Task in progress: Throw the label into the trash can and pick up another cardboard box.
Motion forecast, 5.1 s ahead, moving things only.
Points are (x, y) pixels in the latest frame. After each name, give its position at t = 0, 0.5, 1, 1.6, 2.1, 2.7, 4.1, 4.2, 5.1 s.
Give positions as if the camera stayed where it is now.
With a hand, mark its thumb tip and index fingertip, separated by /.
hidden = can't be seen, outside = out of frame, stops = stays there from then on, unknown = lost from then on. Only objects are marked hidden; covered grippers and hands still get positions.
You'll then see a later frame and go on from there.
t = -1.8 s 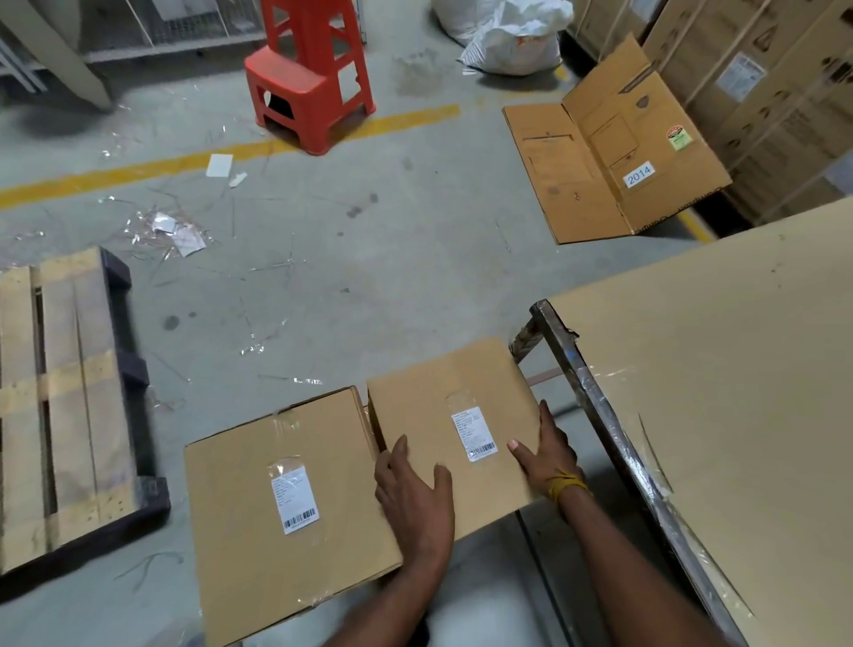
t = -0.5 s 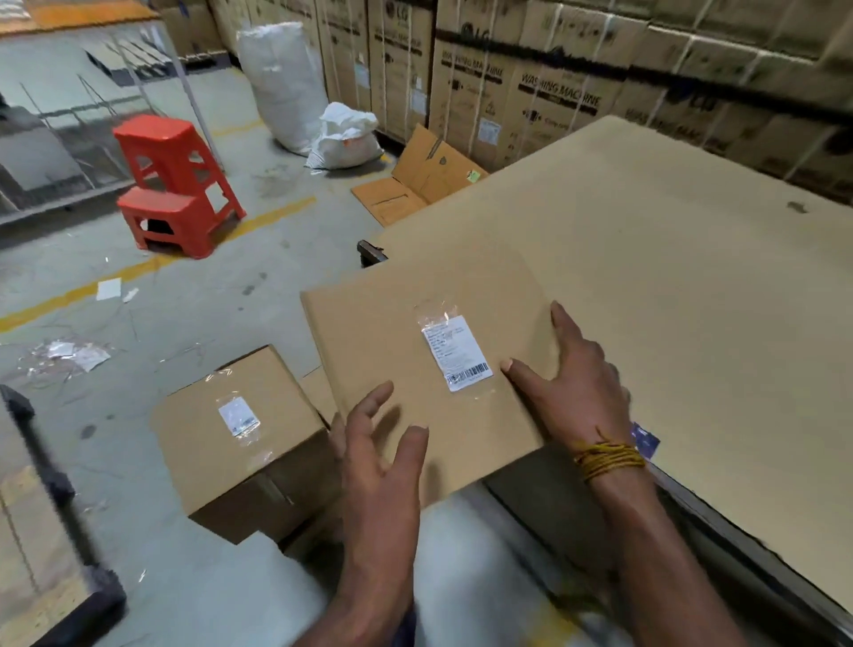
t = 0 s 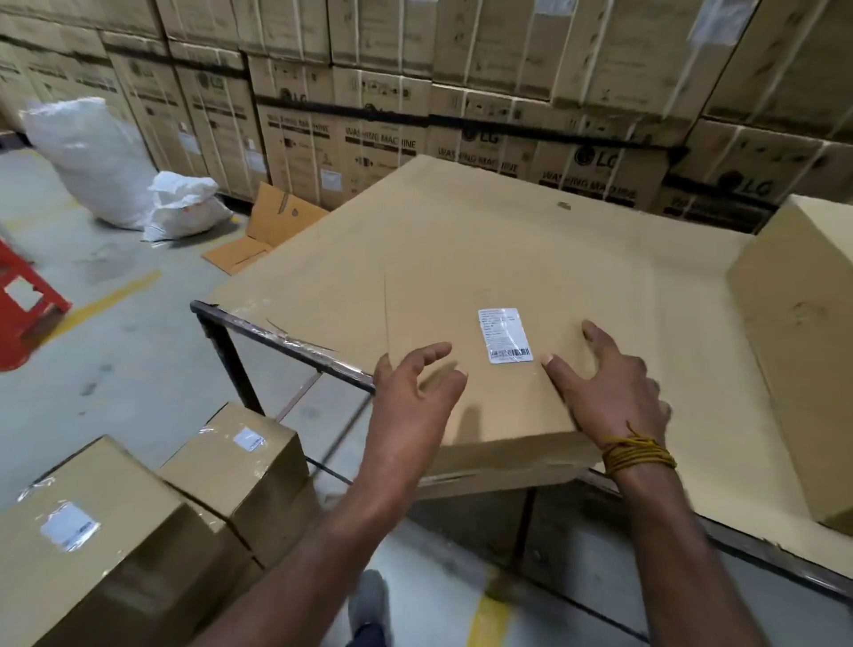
small plain cardboard box: (486, 374) (559, 330) (553, 305) (557, 310) (570, 309) stops
white and blue barcode label: (504, 335) (578, 293) (578, 272) (578, 281) stops
left hand: (464, 367)/(461, 343) (545, 318)/(528, 283) (545, 264)/(547, 265) (548, 248)/(551, 247) stops
right hand: (548, 349)/(588, 319) (612, 310)/(639, 302) (593, 270)/(583, 263) (578, 261)/(572, 251) (580, 260)/(561, 249) (580, 261)/(571, 251) stops

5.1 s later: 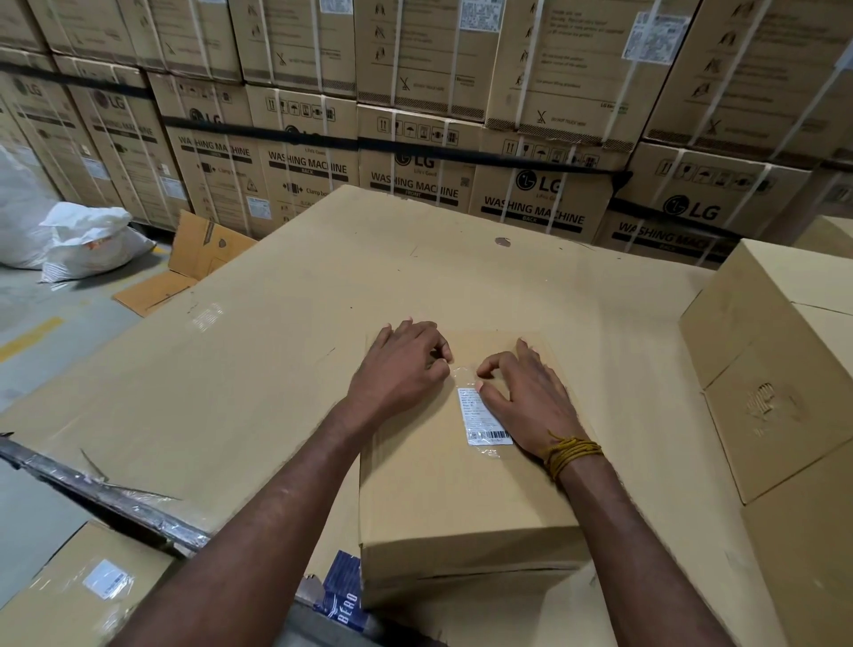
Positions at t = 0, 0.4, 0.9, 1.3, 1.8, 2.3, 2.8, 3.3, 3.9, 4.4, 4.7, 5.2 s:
right hand: (482, 380)/(479, 368) (481, 380)/(470, 360) (482, 381)/(476, 368) (483, 378)/(462, 362) (484, 378)/(466, 369) (482, 379)/(468, 361) (481, 380)/(471, 364) (481, 380)/(473, 369) (482, 381)/(475, 370) (481, 380)/(468, 365) stops

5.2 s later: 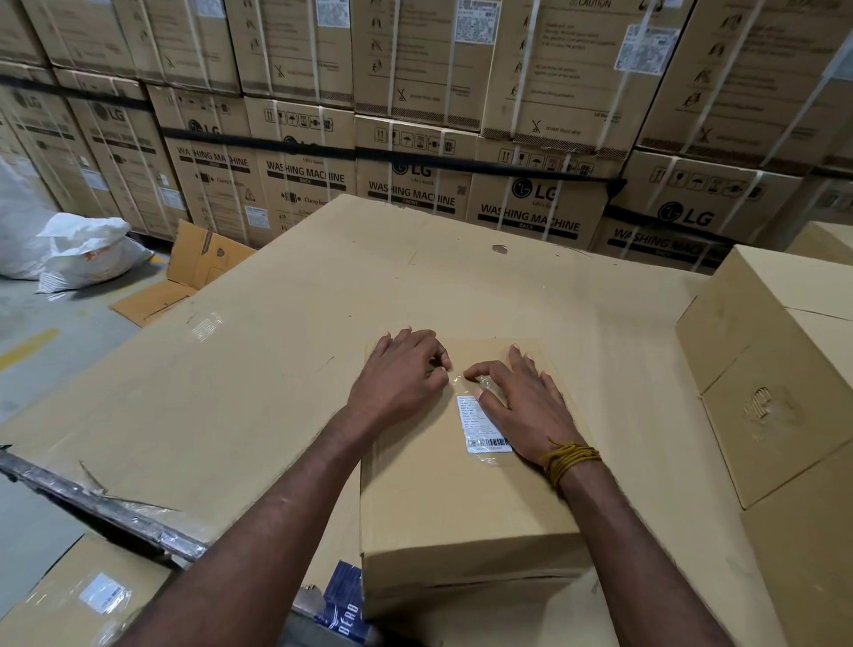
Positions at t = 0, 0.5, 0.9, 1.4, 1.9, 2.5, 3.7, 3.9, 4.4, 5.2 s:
right hand: (483, 388)/(467, 373) (481, 386)/(466, 375) (480, 386)/(469, 374) (480, 390)/(475, 367) (482, 388)/(482, 379) (483, 389)/(485, 377) (477, 383)/(466, 372) (477, 380)/(472, 376) (485, 377)/(480, 382) (484, 375)/(485, 367)

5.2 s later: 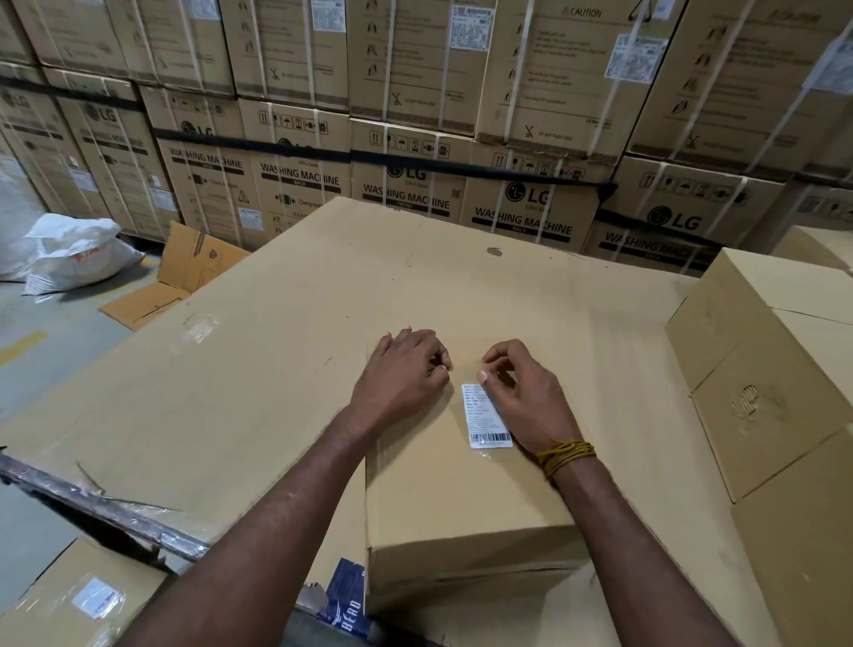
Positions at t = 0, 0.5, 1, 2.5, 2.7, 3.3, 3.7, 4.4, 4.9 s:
white and blue barcode label: (486, 416) (486, 413) (487, 409) (476, 403) (480, 409) (515, 497) outside outside outside
left hand: (437, 365)/(444, 367) (435, 366)/(443, 367) (436, 367)/(443, 367) (485, 420)/(497, 416) (496, 434)/(505, 428) (562, 624)/(565, 590) outside outside outside
right hand: (485, 372)/(486, 364) (485, 390)/(503, 334) (493, 399)/(524, 336) (507, 400)/(504, 398) (522, 408)/(513, 412) (568, 638)/(565, 609) outside outside outside

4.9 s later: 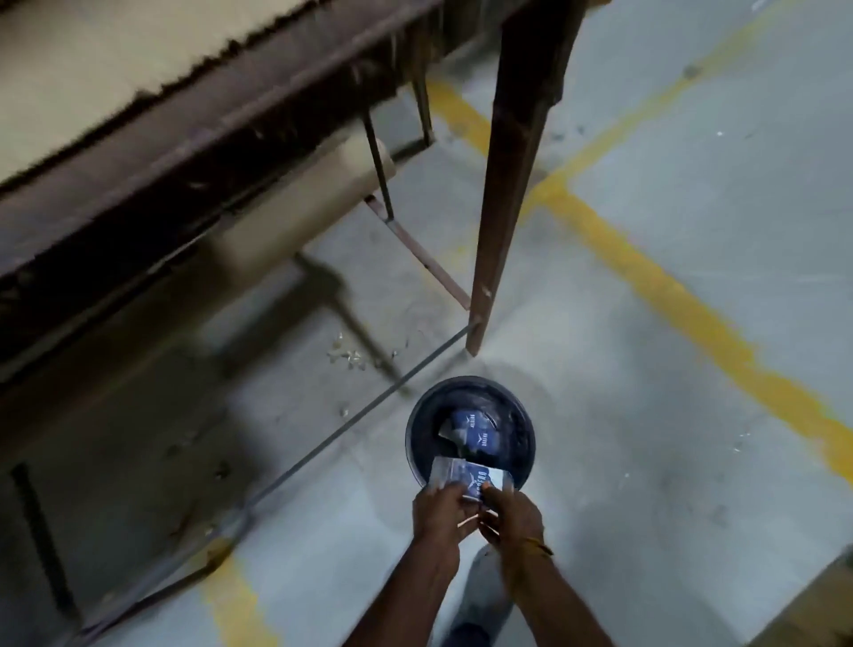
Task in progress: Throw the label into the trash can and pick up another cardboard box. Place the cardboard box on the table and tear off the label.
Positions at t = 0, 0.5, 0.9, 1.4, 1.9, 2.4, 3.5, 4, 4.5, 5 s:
white and blue barcode label: (469, 480) (473, 434) (473, 434) (473, 434) hidden hidden hidden hidden hidden hidden
left hand: (467, 487)/(470, 486) (451, 493)/(449, 490) (341, 588)/(351, 574) unknown
right hand: (484, 492)/(480, 495) (474, 493)/(478, 491) (384, 570)/(381, 561) unknown

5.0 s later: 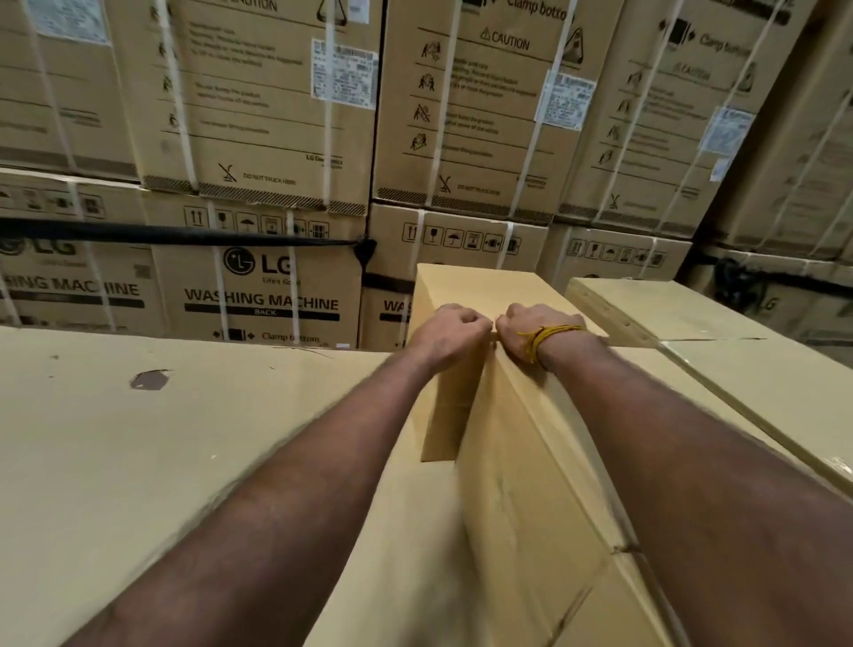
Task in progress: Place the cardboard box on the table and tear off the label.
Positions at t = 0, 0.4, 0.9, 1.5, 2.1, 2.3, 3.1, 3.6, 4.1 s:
small plain cardboard box: (480, 327) (538, 309) (662, 367) hidden hidden hidden hidden hidden hidden
left hand: (489, 319)/(486, 325) (543, 345)/(537, 335) outside unknown
right hand: (506, 312)/(515, 317) (561, 343)/(556, 339) outside/(391, 606) unknown

